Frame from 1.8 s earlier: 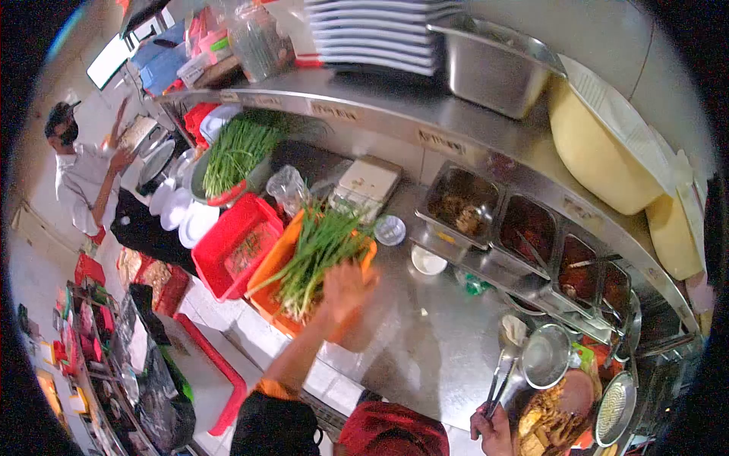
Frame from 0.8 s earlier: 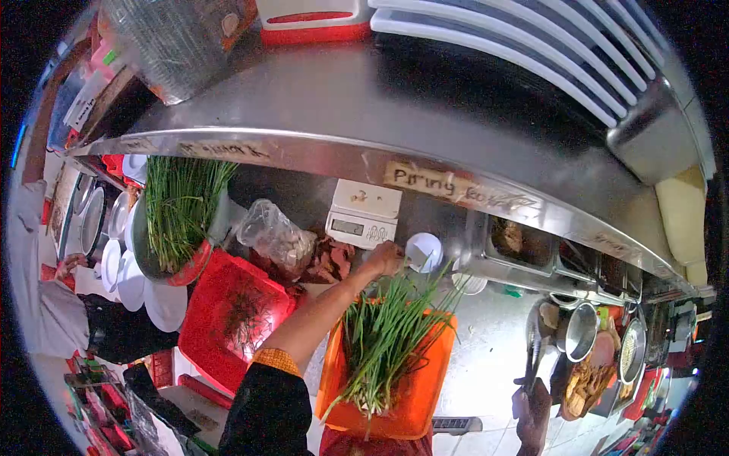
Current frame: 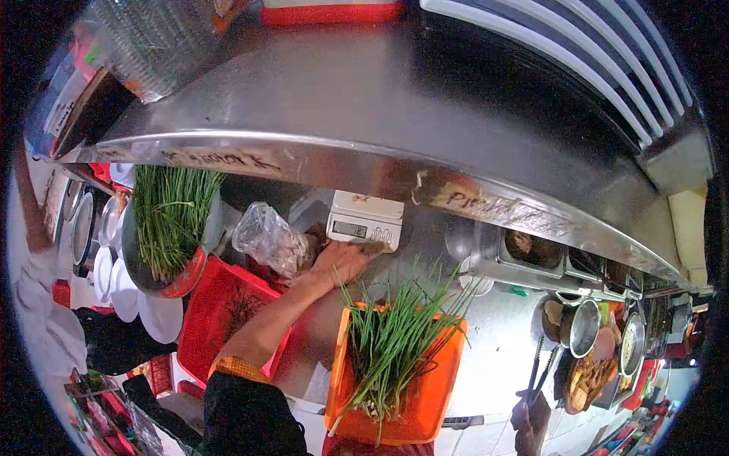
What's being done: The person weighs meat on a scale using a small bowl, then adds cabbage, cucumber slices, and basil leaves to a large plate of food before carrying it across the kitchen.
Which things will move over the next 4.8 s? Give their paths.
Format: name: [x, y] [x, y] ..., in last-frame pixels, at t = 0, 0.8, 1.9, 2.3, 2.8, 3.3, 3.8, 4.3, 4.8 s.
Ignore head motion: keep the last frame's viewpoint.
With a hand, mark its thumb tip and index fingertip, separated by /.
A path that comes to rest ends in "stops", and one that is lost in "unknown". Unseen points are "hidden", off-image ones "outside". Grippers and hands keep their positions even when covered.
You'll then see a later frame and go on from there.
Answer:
metal tongs: [540, 370] [535, 368] [544, 369] [576, 286] hidden hidden hidden hidden [451, 209]
left hand: [368, 259]/[387, 242] [360, 213]/[360, 202] [360, 197]/[360, 191] [376, 226]/[374, 217] [344, 267]/[345, 256] [342, 268]/[347, 257] [410, 332]/[401, 302] [380, 329]/[366, 306] [376, 328]/[368, 297]
right hand: [522, 403]/[520, 394] [517, 401]/[516, 395] [535, 404]/[528, 395] [588, 323]/[595, 304] [568, 253]/[571, 238] [568, 240]/[571, 227] [558, 241]/[562, 231] [591, 265]/[596, 259] [458, 214]/[460, 192]

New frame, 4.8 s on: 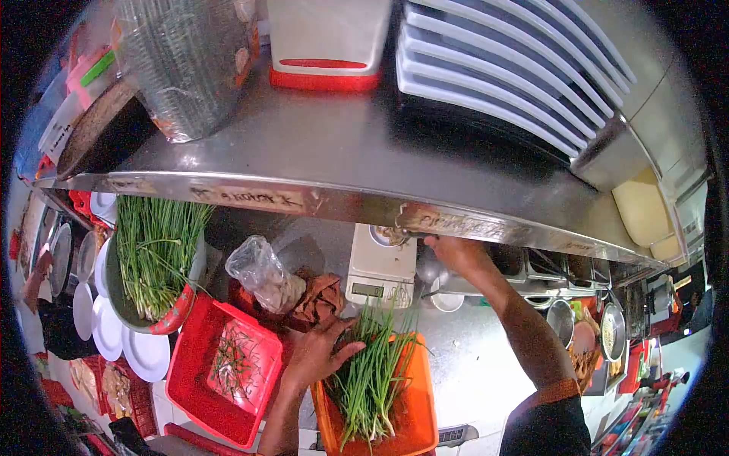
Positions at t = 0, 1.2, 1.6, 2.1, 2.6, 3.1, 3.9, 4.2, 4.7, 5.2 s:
metal tongs: [417, 235] [496, 247] hidden hidden hidden [491, 252] hidden hidden [404, 245] [470, 253]
left hand: [362, 346]/[351, 320] [383, 293]/[382, 277] [391, 256]/[385, 215] [387, 260]/[385, 221] [393, 268]/[409, 237] [401, 262]/[407, 252] [358, 220]/[358, 197] [359, 227]/[358, 202] [365, 227]/[364, 199] [370, 227]/[367, 201]
right hand: [423, 239]/[423, 219] [515, 255]/[513, 258] [543, 255]/[542, 256] [431, 239]/[428, 224] [535, 256]/[539, 242] [504, 261]/[503, 254] [470, 246]/[472, 232] [416, 232]/[417, 220] [420, 249]/[421, 232] [454, 248]/[455, 238]

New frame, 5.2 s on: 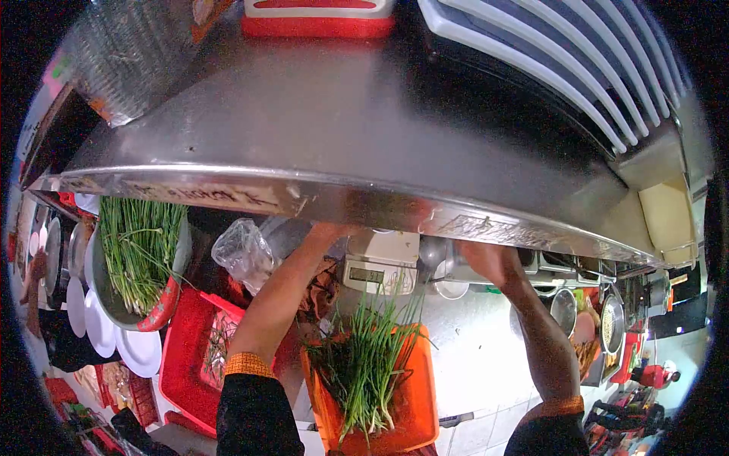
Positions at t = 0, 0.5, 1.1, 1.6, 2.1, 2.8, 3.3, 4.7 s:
small white bowl: hidden hidden [385, 223] [390, 224] [584, 367] [614, 345] [553, 371] [412, 262]
metal tongs: [480, 244] [559, 260] [553, 271] [507, 309] [582, 407] [583, 376] [588, 376] [502, 237]
portion of shredded meat: hidden hidden [386, 221] [482, 295] [558, 358] [574, 354] stops
left hand: [369, 206]/[366, 177] [339, 210]/[336, 181] [365, 210]/[361, 184] [359, 220]/[357, 208] [564, 355]/[561, 354] [598, 343]/[597, 342] [515, 381]/[510, 383] [364, 266]/[363, 266]
right hand: [463, 235]/[465, 223] [568, 268]/[571, 259] [557, 293]/[562, 282] [524, 343]/[531, 327] [584, 427]/[582, 423] [588, 387]/[590, 383] [588, 381]/[589, 375] [428, 345]/[424, 337]

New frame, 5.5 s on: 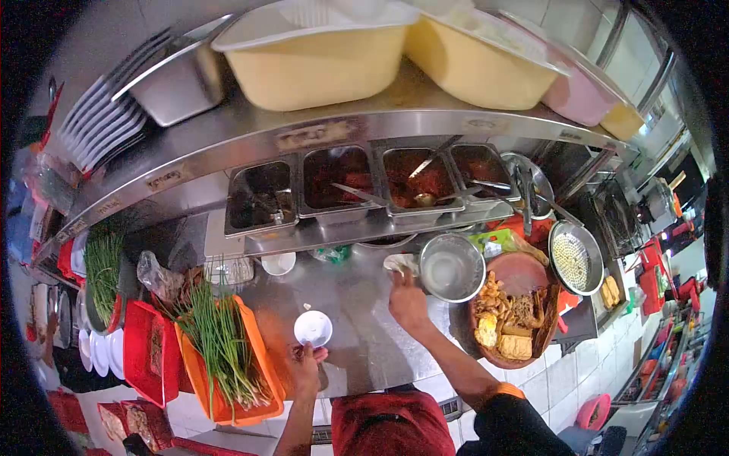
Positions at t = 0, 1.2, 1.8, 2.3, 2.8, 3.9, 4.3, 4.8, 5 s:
single cabbage leaf: [400, 264] [503, 276] [503, 276] [503, 276] [503, 276] hidden hidden hidden hidden
handful of cabbage leaves: hidden hidden [471, 43] [578, 24] [545, 299] [533, 276] [536, 269] [529, 279] [529, 279]
left hand: [308, 344]/[305, 344] [351, 371]/[343, 365] [335, 367]/[323, 359] [504, 309]/[506, 252] [516, 277]/[508, 262] [517, 269]/[519, 252] [531, 261]/[530, 254] [505, 315]/[507, 302] [476, 332]/[475, 326]
right hand: [396, 291]/[395, 277] [584, 246]/[584, 237] [462, 45]/[439, 30] [588, 18]/outside [536, 313]/[535, 303] [547, 266]/[542, 252] [545, 263]/[542, 255] [543, 268]/[540, 252] [591, 199]/[595, 179]

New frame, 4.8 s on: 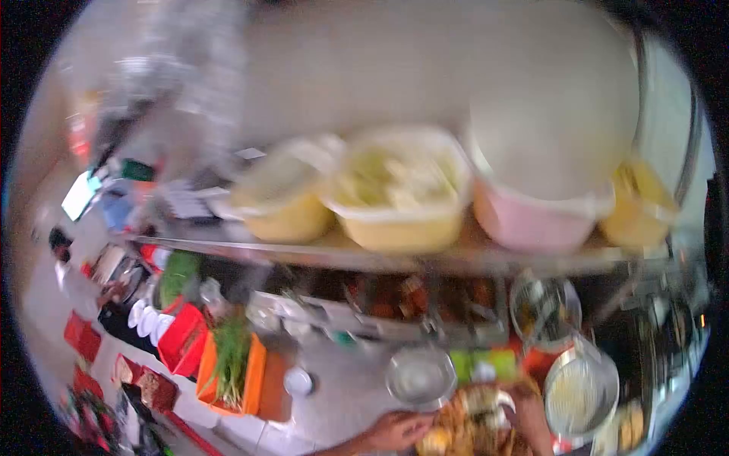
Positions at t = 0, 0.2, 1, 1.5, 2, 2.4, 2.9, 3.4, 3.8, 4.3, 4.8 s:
handful of cabbage leaves: [498, 410] [498, 410] [498, 410] [498, 410] [498, 410] [498, 410] [498, 410] [498, 410] [501, 397] stops
cucumber slices: hidden hidden hidden hidden hidden hidden [304, 151] [305, 384] [360, 419] [379, 420] [302, 392]
left hand: [424, 428]/[431, 417] [360, 420]/[361, 415] [208, 388]/[209, 382] [208, 382]/[208, 375] [222, 389]/[222, 384] [226, 383]/[228, 377] [242, 382]/[245, 372] [305, 360]/[329, 365] [359, 396]/[371, 407] [374, 405]/[388, 403] [296, 381]/[308, 385]
right hand: [504, 400]/[504, 382] [404, 336]/[402, 316] [329, 186]/[330, 172] [333, 184]/[335, 172] [325, 188]/[326, 180] [334, 184]/[328, 177] [297, 160]/[311, 139] [299, 394]/[307, 382] [504, 416]/[505, 405] [528, 402]/[536, 389] [191, 183]/[197, 173]

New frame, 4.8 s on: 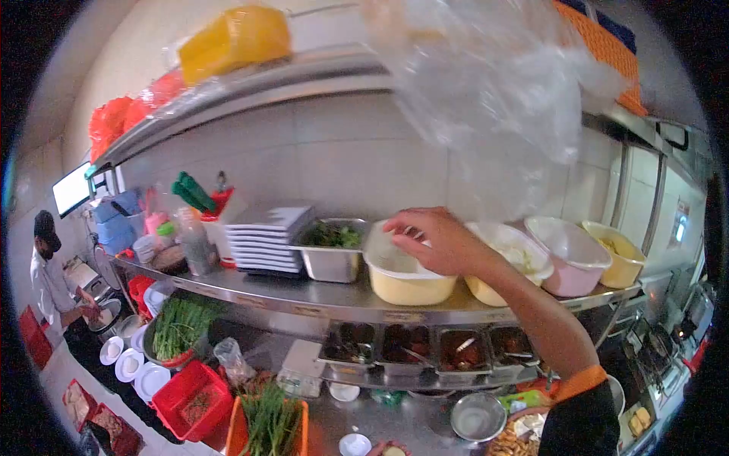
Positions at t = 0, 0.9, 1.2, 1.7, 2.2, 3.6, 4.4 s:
cucumber slices: [393, 451] hidden hidden outside outside hidden outside
sprig of basil leaves: hidden [332, 219] [340, 209] [542, 406] [537, 431] stops
sprig of basil leaves: hidden hidden hidden hidden hidden [343, 235] [428, 292]
left hand: [384, 442]/[399, 443] [327, 441]/[339, 443] [340, 444]/[353, 447] outside outside [317, 442]/[333, 442] [379, 454]/outside
right hand: [403, 241]/[398, 232] [336, 210]/[334, 208] [346, 200]/[343, 197] [549, 393]/[543, 393] [562, 424]/[556, 420] [343, 242]/[347, 236] [436, 284]/[434, 276]

